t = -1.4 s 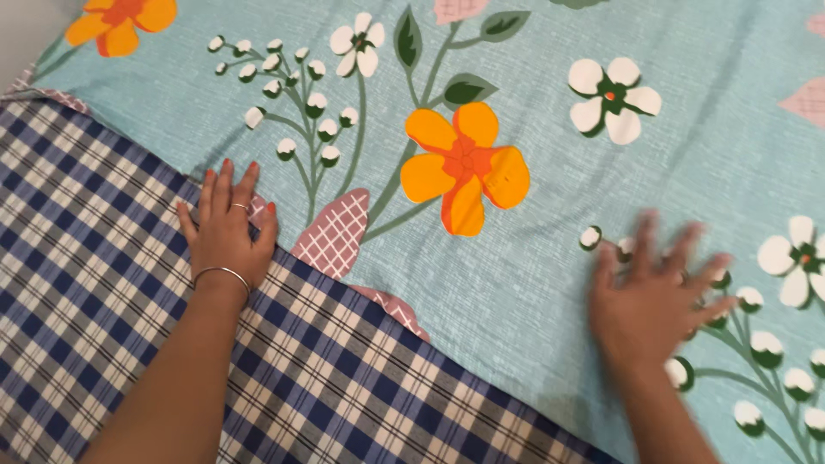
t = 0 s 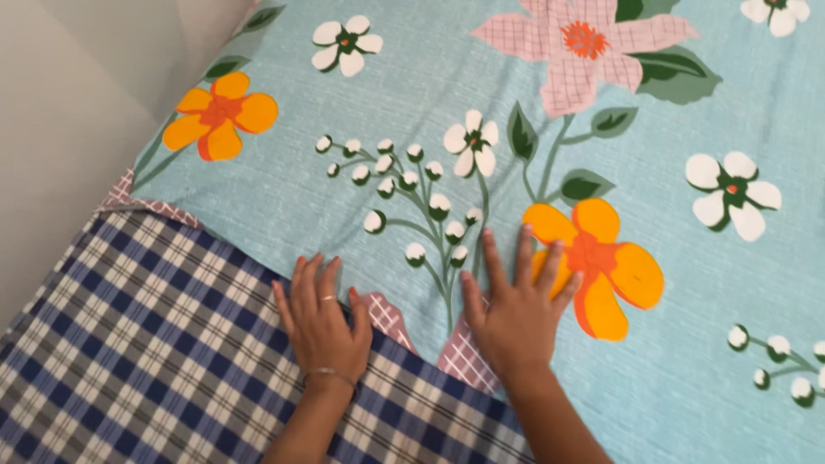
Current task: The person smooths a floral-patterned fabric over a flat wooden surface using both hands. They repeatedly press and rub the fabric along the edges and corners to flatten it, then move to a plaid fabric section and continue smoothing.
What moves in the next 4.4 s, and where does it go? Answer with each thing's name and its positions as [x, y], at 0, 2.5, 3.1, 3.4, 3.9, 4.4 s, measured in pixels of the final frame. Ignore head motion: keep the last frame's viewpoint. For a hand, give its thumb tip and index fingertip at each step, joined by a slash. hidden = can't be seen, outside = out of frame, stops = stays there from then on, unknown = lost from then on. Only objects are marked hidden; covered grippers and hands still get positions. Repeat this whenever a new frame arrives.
light blue floral bedsheet: [528, 193] [339, 116] [402, 93] [402, 102] [413, 109] [385, 96]
left hand: [353, 289]/[327, 255] [169, 209]/[153, 185] [219, 86]/[195, 96] [202, 85]/[196, 96] [179, 83]/[184, 92] [183, 80]/[189, 95]
right hand: [470, 278]/[492, 231] [440, 167]/[474, 134] [250, 204]/[276, 149] [506, 154]/[545, 117] [384, 103]/[420, 72] [445, 101]/[468, 91]

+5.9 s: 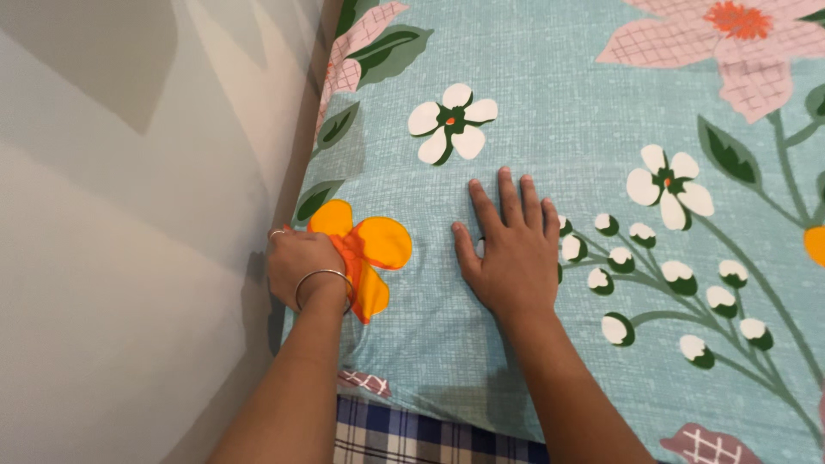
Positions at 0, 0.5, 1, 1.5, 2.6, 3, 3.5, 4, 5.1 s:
light blue floral bedsheet: [567, 213] [569, 217] [562, 226] [566, 214] [527, 216] [507, 213] [471, 219] [505, 237] [531, 240]
left hand: [293, 231]/[293, 240] [295, 230]/[293, 239] [295, 234]/[293, 243] [310, 244]/[329, 244] [312, 250]/[326, 253] [303, 251]/[308, 255] [325, 291]/[342, 290] [319, 281]/[322, 282] [277, 249]/[332, 266]
right hand: [459, 228]/[477, 183] [462, 218]/[480, 178] [462, 220]/[478, 182] [466, 232]/[480, 194] [394, 260]/[414, 222] [295, 340]/[306, 287] [313, 330]/[316, 290] [315, 325]/[318, 289] [294, 333]/[306, 297]

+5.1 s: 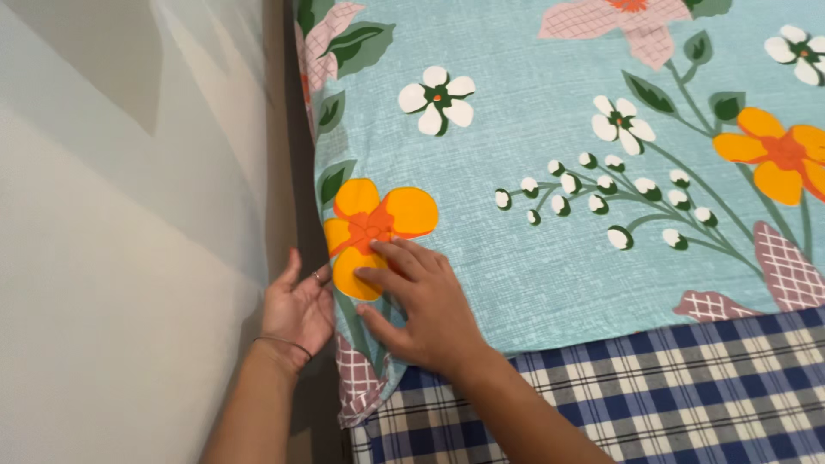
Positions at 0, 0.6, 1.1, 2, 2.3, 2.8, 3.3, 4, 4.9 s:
light blue floral bedsheet: [554, 174] [546, 174] [544, 174] [541, 172] [554, 165] [537, 169] [542, 177] [541, 198] [542, 185]
left hand: [293, 248]/[350, 255] [285, 253]/[367, 255] [322, 247]/[378, 252] [358, 263]/[341, 255] [325, 269]/[301, 282] [305, 286]/[306, 304] [331, 338]/[341, 338] [318, 340]/[311, 334] [331, 319]/[355, 326]
right hand: [364, 309]/[363, 272] [363, 319]/[361, 277] [359, 339]/[356, 284] [437, 426]/[432, 391] [484, 382]/[481, 367] [472, 353]/[476, 344] [364, 454]/[353, 429] [415, 358]/[419, 328] [423, 352]/[422, 330]

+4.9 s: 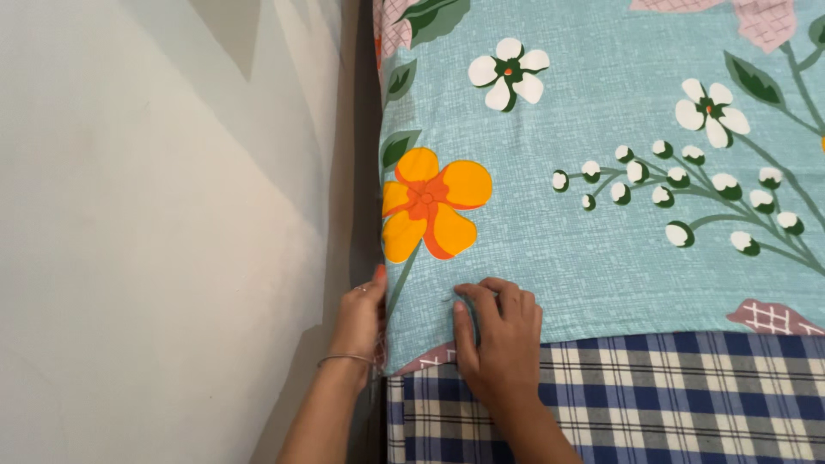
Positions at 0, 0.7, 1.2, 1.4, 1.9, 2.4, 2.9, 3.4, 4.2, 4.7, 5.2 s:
light blue floral bedsheet: [599, 168] [588, 167] [607, 177] [613, 185] [604, 163] [588, 158] [601, 136] [632, 139] [622, 129] [608, 122] [605, 130]
left hand: [378, 270]/[398, 281] [367, 322]/[373, 337] [355, 314]/[394, 323] [378, 298]/[405, 308] [359, 210]/[362, 210] [374, 169]/[386, 173] [361, 132]/[377, 147] [363, 134]/[364, 144] [364, 112]/[375, 124] [363, 122]/[360, 122] [361, 122]/[360, 114]
right hand: [457, 309]/[458, 290] [451, 307]/[455, 292] [457, 303]/[455, 294] [455, 307]/[453, 296] [562, 178]/[572, 165] [560, 176]/[573, 152] [562, 178]/[571, 151] [566, 179]/[577, 152] [567, 169]/[577, 147] [576, 159]/[581, 149] [578, 162]/[581, 156]

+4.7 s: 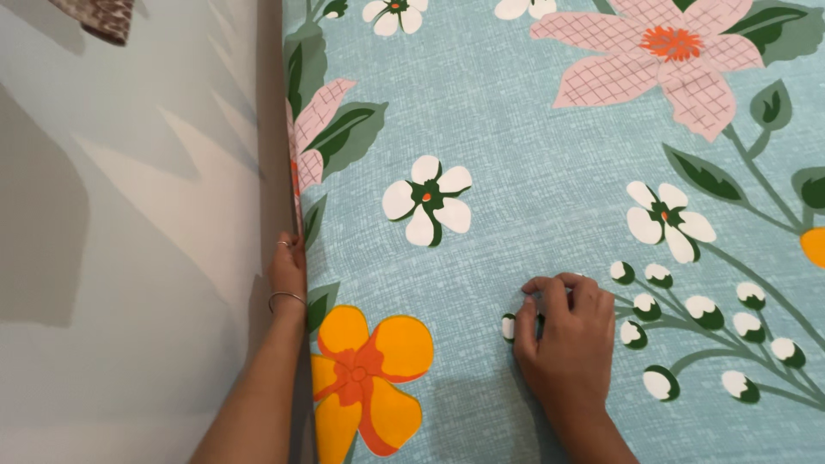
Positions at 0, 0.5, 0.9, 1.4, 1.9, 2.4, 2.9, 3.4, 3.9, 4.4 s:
light blue floral bedsheet: [561, 232] [559, 251] [558, 267] [564, 263] [563, 254] [565, 245] [574, 268] stops
left hand: [298, 243]/[296, 241] [291, 252]/[289, 242] [301, 243]/[316, 242] [295, 235]/[325, 229] [272, 235]/[334, 229] [306, 274]/[313, 270] [324, 288]/[340, 299] [302, 281]/[318, 274] [322, 296]/[325, 285] [287, 300]/[303, 300]

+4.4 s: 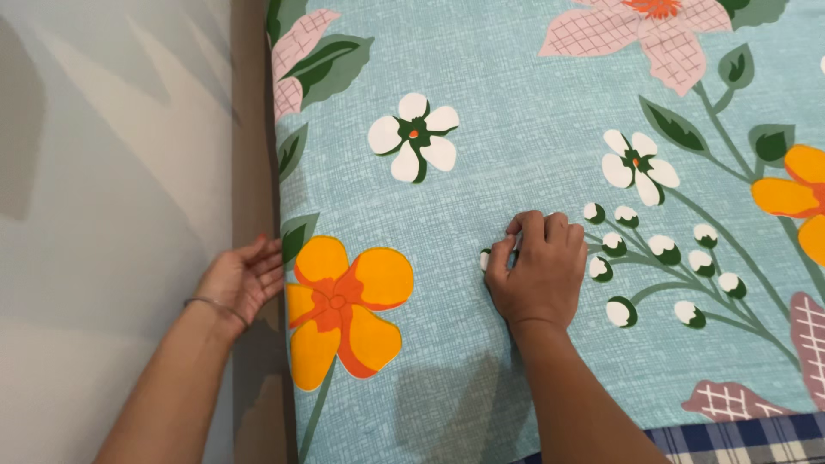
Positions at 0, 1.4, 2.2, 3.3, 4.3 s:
light blue floral bedsheet: [548, 213] [540, 226] [512, 274] [527, 252] [527, 221]
left hand: [260, 239]/[278, 242] [279, 272]/[305, 289] [263, 286]/[346, 262] [306, 317]/[348, 310] [281, 249]/[266, 231]
right hand: [509, 242]/[517, 236] [506, 239]/[515, 234] [397, 329]/[405, 309] [415, 345]/[423, 322] [488, 278]/[519, 234]

